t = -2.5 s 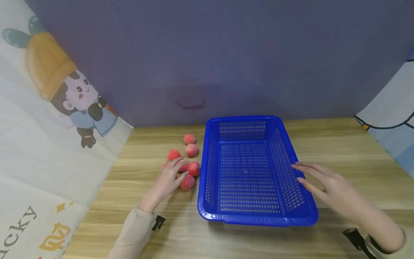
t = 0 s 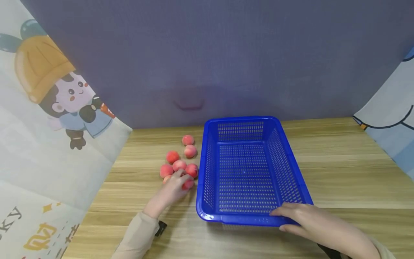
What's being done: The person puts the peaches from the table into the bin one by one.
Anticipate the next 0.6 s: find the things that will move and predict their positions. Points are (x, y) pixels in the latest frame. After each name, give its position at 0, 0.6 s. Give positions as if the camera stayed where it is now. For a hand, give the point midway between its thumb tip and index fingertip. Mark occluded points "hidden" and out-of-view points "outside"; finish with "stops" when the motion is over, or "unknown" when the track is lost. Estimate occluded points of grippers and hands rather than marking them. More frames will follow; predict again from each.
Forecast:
pink peach: (188, 182) (186, 165)
left hand: (191, 185) (191, 167)

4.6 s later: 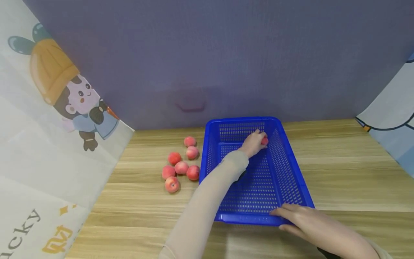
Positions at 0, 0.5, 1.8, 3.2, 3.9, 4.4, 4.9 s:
pink peach: (263, 140) (264, 141) (266, 132) stops
left hand: (270, 142) (272, 142) (272, 134) (229, 144) (200, 158) (190, 170) (186, 176)
right hand: (279, 224) (278, 225) (287, 209) stops

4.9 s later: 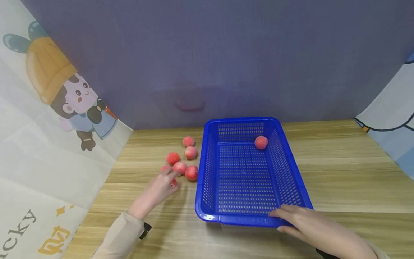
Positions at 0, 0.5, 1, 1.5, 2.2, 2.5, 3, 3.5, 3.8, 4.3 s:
pink peach: (172, 184) (172, 185) (172, 186) (172, 187) (172, 182) (174, 176) (179, 167) (188, 157) (196, 152) (217, 145)
left hand: (179, 182) (177, 184) (176, 187) (175, 189) (176, 183) (179, 177) (185, 169) (193, 159) (199, 154) (221, 149)

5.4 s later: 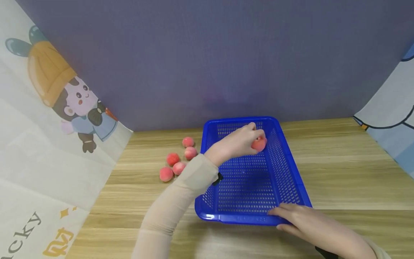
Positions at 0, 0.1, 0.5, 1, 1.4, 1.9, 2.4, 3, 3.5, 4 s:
pink peach: (259, 143) (261, 144) (269, 144) (268, 145) (267, 149) (267, 151) (266, 154) (266, 157) stops
left hand: (264, 146) (267, 146) (274, 145) (272, 147) (272, 151) (272, 154) (272, 157) stops

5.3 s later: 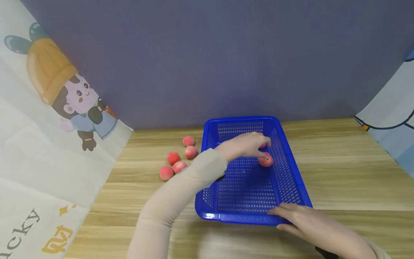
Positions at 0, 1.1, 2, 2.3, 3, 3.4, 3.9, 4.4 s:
left hand: (271, 153) (232, 154) (200, 150) (195, 157) (196, 165) (197, 169) (198, 172) (197, 173)

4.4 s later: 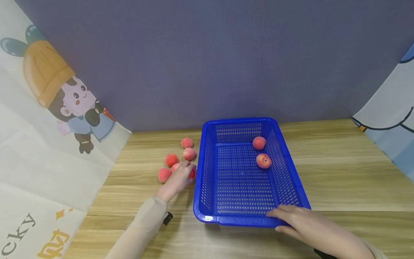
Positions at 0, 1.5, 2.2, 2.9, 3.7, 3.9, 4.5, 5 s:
red-pink peach: (191, 173) (185, 165) (182, 160) (191, 150) (218, 146) (227, 147) (246, 152) (257, 157)
left hand: (196, 175) (189, 166) (188, 161) (197, 150) (223, 146) (232, 147) (251, 152) (262, 159)

